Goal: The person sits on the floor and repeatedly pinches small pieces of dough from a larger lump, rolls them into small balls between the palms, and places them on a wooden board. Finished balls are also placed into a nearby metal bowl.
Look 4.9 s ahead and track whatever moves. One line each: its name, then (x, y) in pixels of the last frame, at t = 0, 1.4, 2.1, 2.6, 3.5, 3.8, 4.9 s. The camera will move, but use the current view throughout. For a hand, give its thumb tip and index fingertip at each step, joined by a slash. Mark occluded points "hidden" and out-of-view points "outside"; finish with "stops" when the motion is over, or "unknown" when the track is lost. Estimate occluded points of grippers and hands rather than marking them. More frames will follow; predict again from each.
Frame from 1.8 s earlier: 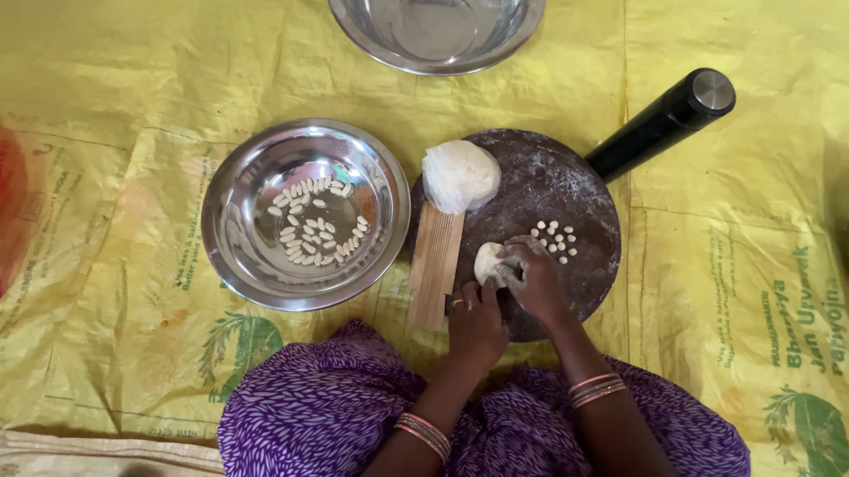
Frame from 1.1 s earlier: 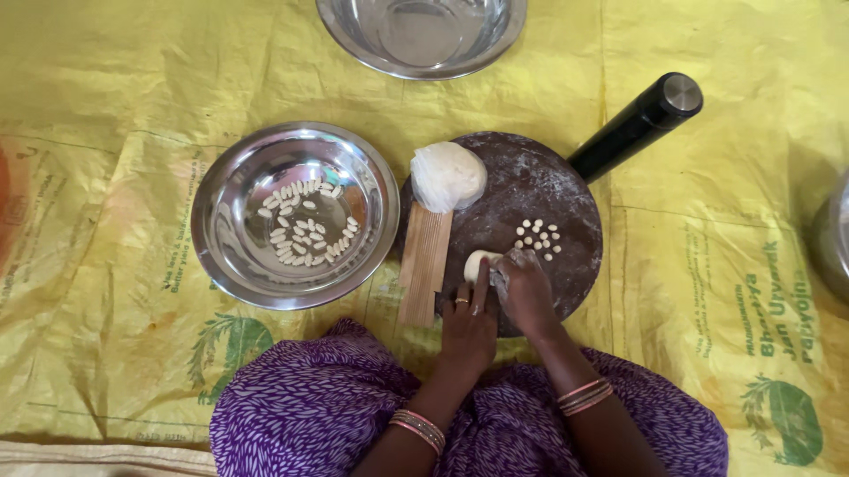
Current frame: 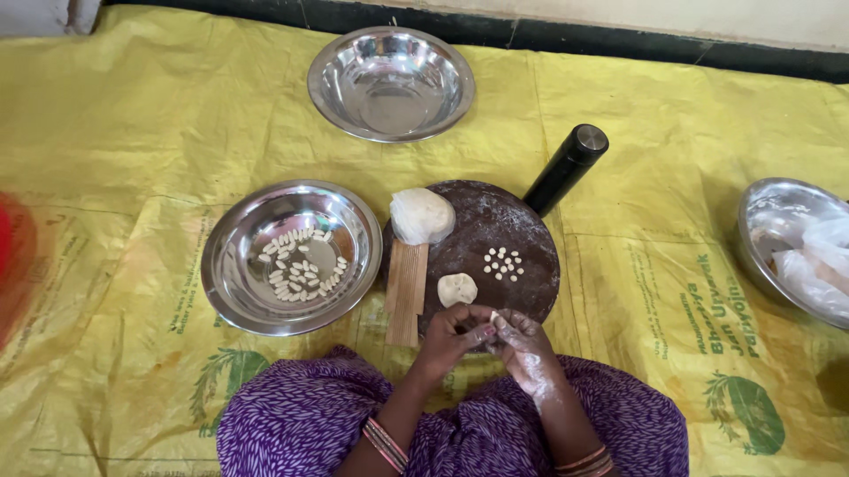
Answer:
tiny dough ball: (494, 317) (491, 287) (481, 282) (474, 278) hidden hidden hidden
left hand: (491, 330)/(493, 317) (404, 287)/(400, 280) (470, 351)/(471, 322) (463, 351)/(469, 325) (412, 291)/(457, 277) (393, 290)/(449, 272) (385, 287)/(446, 259)
right hand: (498, 320)/(492, 319) (493, 294)/(493, 282) (466, 284)/(460, 273) (472, 280)/(474, 285) (459, 357)/(448, 320) (464, 356)/(447, 333) (449, 350)/(426, 340)

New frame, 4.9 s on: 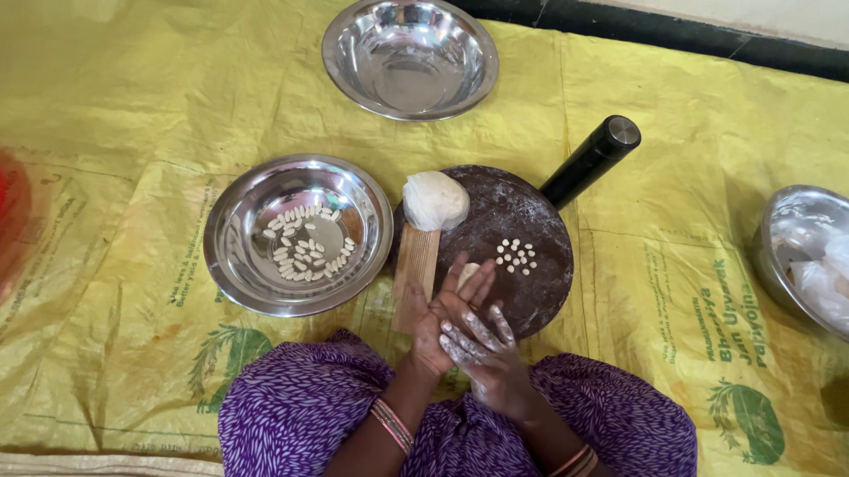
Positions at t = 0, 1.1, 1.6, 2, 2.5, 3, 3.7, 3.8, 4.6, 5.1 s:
tiny dough ball: hidden (547, 267) (548, 279) (548, 289) stops
left hand: (402, 279)/(466, 254) (411, 291)/(458, 276) (491, 317)/(480, 309) (487, 343)/(476, 321) (485, 343)/(474, 324) (486, 333)/(477, 321) (450, 279)/(471, 271) (431, 274)/(457, 260) (411, 281)/(471, 266) (393, 273)/(445, 248)
right hand: (464, 348)/(442, 337) (543, 272)/(551, 266) (512, 275)/(515, 268) (479, 284)/(477, 273) (486, 293)/(487, 288) (484, 310)/(485, 312) (464, 333)/(459, 326) (459, 341)/(452, 328) (471, 347)/(439, 323) (470, 351)/(445, 323)

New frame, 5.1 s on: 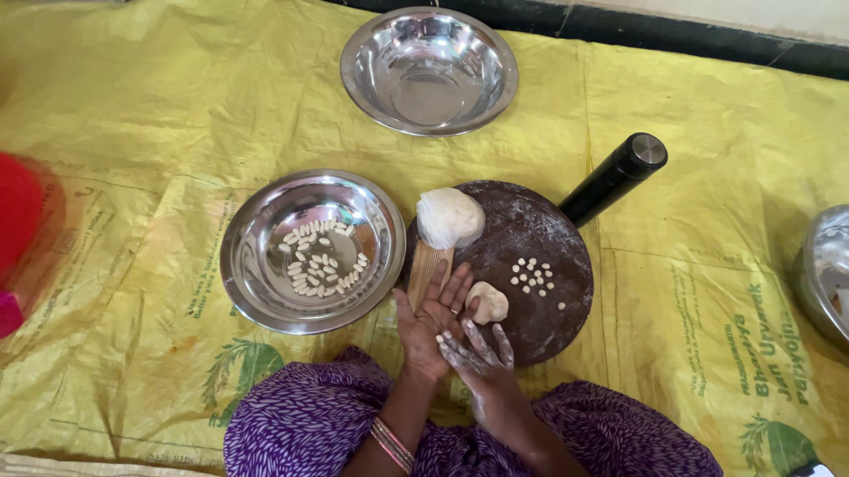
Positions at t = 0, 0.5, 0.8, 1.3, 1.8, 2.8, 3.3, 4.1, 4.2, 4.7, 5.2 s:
tiny dough ball: hidden hidden (448, 344) (467, 354) (508, 337) (508, 326) (509, 321) (517, 324) (540, 302) (554, 288) hidden
left hand: (394, 290)/(448, 264) (409, 294)/(468, 276) (400, 289)/(462, 264) (429, 292)/(474, 278) (509, 340)/(514, 325) (466, 321)/(470, 315) (473, 326)/(480, 322) (490, 363)/(500, 355) (492, 365)/(501, 360) (491, 360)/(496, 350) (501, 368)/(504, 355)
right hand: (472, 373)/(446, 344) (480, 362)/(448, 340) (479, 350)/(469, 328) (469, 356)/(469, 343) (512, 338)/(506, 335) (501, 326)/(497, 307) (505, 342)/(502, 318) (516, 333)/(520, 326) (541, 308)/(543, 301) (556, 288)/(569, 285) (508, 301)/(502, 292)

